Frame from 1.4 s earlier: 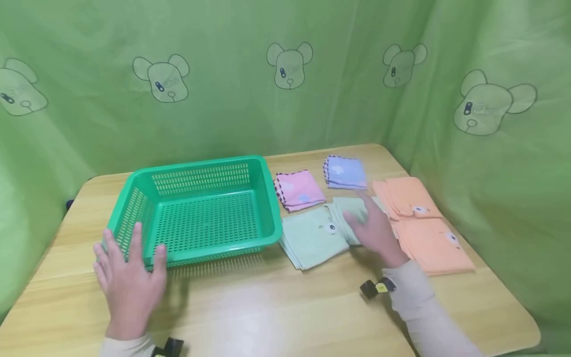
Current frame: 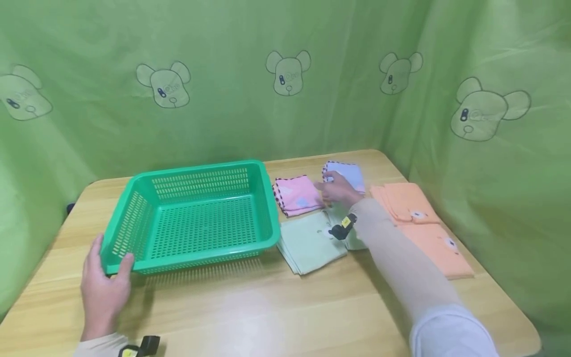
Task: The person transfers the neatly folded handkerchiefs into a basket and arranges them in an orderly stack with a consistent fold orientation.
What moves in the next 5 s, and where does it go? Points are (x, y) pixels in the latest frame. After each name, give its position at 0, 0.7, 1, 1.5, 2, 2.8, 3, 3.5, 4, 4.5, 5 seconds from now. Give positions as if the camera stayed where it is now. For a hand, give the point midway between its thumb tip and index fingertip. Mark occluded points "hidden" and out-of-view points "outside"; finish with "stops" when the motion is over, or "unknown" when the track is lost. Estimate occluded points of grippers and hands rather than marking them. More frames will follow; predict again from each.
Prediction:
pink folded handkerchief: (297, 194) (297, 194) (297, 194) (297, 194) (296, 195) (295, 193) (295, 192) (297, 190) (299, 186) (299, 182) (298, 177)
right hand: (332, 178) (328, 182) (329, 183) (329, 186) (323, 190) (321, 185) (320, 183) (319, 177) (320, 172) (320, 168) (319, 163)

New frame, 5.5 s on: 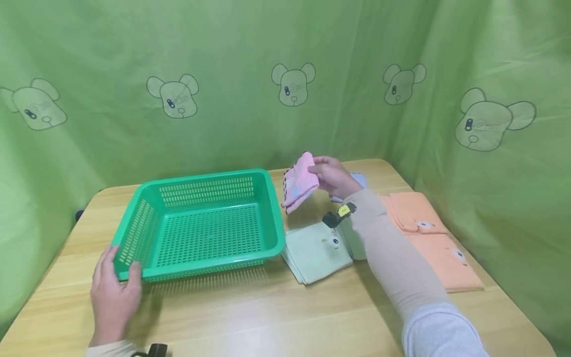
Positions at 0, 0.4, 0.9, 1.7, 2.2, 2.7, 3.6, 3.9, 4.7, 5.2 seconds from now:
pink folded handkerchief: (301, 180) (298, 177) (295, 172) (285, 167) (274, 169) (264, 175) (248, 185) (242, 188) (232, 196) (229, 206)
right hand: (322, 166) (320, 161) (317, 156) (307, 151) (297, 152) (287, 157) (272, 168) (266, 170) (254, 179) (250, 190)

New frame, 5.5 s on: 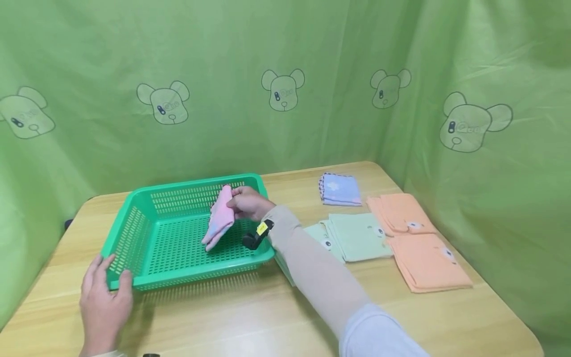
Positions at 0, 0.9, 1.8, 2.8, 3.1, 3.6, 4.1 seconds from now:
pink folded handkerchief: (219, 217) (217, 225) (220, 228) stops
right hand: (241, 200) (245, 211) (247, 205) (245, 197) (244, 192) (258, 181) (277, 174)

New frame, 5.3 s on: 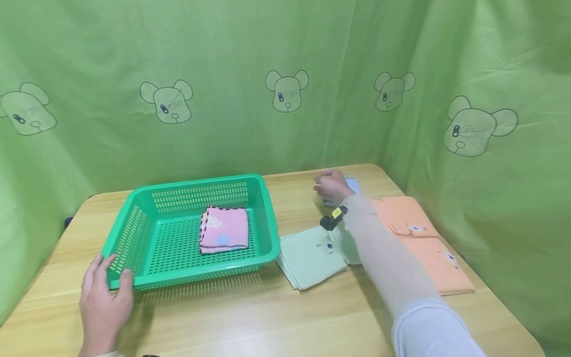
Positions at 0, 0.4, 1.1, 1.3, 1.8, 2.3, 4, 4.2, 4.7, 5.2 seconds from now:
blue folded handkerchief: (352, 186) (352, 186) (352, 186) (352, 186) (352, 186) (338, 192) (335, 193) stops
right hand: (330, 177) (341, 178) (358, 183) (363, 184) (367, 193) (369, 204) (364, 195) (364, 190) (362, 183) (360, 179)

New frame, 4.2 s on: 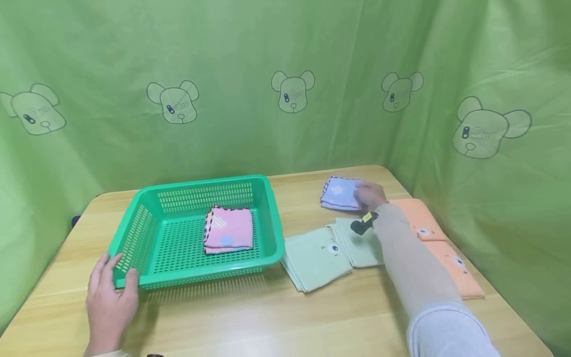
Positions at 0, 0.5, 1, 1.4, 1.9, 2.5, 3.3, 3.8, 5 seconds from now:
blue folded handkerchief: (342, 193) (339, 191) (339, 190) (338, 188) (338, 186) (335, 184) (330, 180) (328, 178) (318, 174)
right hand: (370, 191) (368, 185) (366, 181) (365, 178) (363, 175) (360, 172) (355, 168) (352, 165) (342, 161)

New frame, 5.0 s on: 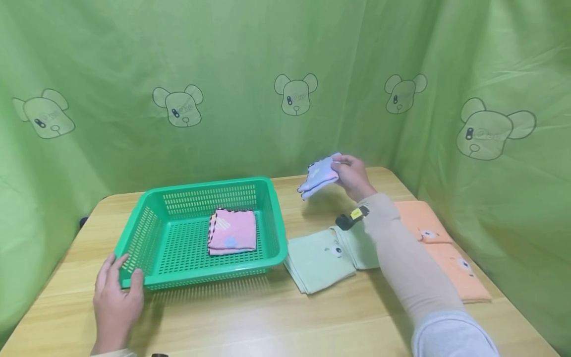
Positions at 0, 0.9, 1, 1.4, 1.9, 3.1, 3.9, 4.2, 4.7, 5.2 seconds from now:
blue folded handkerchief: (320, 176) (315, 172) (314, 172) (310, 171) (306, 170) (293, 168) (284, 170) (279, 172) (273, 174) (268, 176)
right hand: (345, 162) (340, 160) (339, 159) (335, 158) (331, 156) (318, 154) (309, 156) (305, 157) (298, 159) (292, 161)

